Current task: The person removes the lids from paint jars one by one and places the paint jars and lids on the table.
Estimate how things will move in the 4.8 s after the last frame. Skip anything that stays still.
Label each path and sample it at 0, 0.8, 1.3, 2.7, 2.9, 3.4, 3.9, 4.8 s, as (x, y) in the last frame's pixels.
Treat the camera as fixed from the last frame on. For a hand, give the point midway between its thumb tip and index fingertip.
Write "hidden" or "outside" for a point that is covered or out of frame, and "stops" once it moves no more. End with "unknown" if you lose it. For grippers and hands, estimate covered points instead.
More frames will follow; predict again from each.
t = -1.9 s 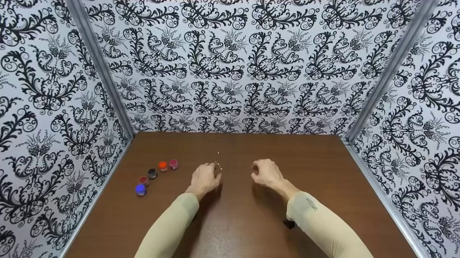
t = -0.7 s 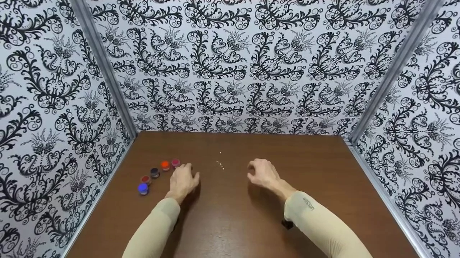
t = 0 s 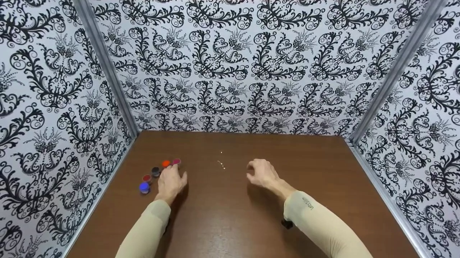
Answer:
blue paint jar: (145, 191) (145, 191) hidden (145, 190) (145, 190) (148, 186) (159, 178) (188, 174)
blue jar lid: (144, 186) (144, 186) hidden (145, 186) (144, 186) (147, 183) (160, 175) (188, 171)
left hand: (183, 173) (169, 175) (156, 177) (146, 191) (146, 191) (149, 187) (162, 178) (192, 175)
right hand: (249, 174) (247, 175) (247, 175) (235, 176) (233, 175) (233, 175) (234, 173) (221, 172)

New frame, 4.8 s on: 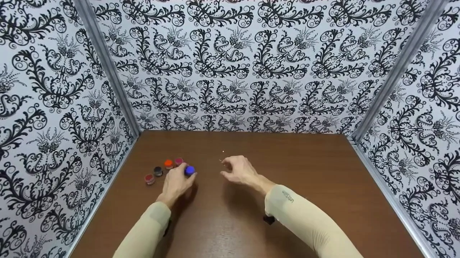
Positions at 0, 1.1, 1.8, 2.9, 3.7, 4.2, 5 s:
blue paint jar: (190, 173) (216, 169) (230, 169) (241, 167) (248, 167) (249, 165) (249, 159)
blue jar lid: (190, 170) (217, 166) (231, 165) (243, 163) (250, 164) (251, 161) (250, 155)
left hand: (194, 174) (219, 171) (231, 171) (244, 170) (254, 169) (254, 167) (252, 163)
right hand: (223, 171) (221, 168) (230, 168) (242, 167) (249, 168) (250, 164) (250, 159)

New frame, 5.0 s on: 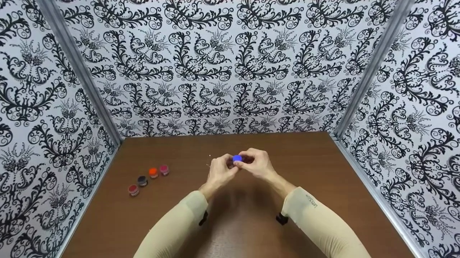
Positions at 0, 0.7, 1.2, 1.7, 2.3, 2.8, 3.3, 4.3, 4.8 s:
left hand: (239, 166) (242, 165) (242, 163) (242, 163) (246, 164) (247, 165) stops

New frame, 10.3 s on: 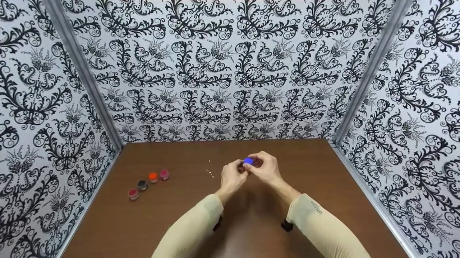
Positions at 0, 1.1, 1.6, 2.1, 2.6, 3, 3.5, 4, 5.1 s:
blue paint jar: (246, 165) (247, 162) (247, 164) (246, 167) (248, 171) (247, 173) (247, 176) stops
blue jar lid: (248, 161) (263, 159) (267, 162) (266, 165) (267, 169) (267, 172) (268, 176) (266, 177) hidden
left hand: (250, 169) (252, 165) (251, 167) (250, 170) (251, 174) (251, 177) (251, 180) (251, 181) (246, 184)
right hand: (247, 164) (263, 160) (268, 164) (267, 167) (268, 172) (268, 175) (268, 178) (267, 179) (266, 173)

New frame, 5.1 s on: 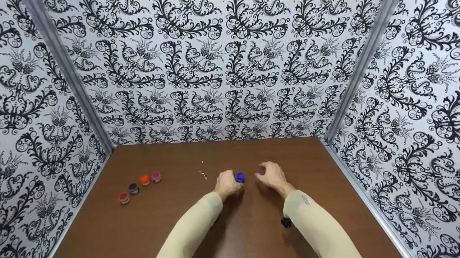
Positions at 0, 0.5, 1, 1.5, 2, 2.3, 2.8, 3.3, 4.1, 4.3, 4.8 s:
left hand: (239, 185) (230, 183) (217, 181) (205, 182) (187, 181) (178, 182) (164, 186) (151, 186) (129, 193) (127, 196) (125, 202)
right hand: (259, 173) (252, 175) (241, 177) (236, 179) (231, 182) (229, 183) (223, 185) (216, 190) (207, 190) (205, 191) (199, 191)

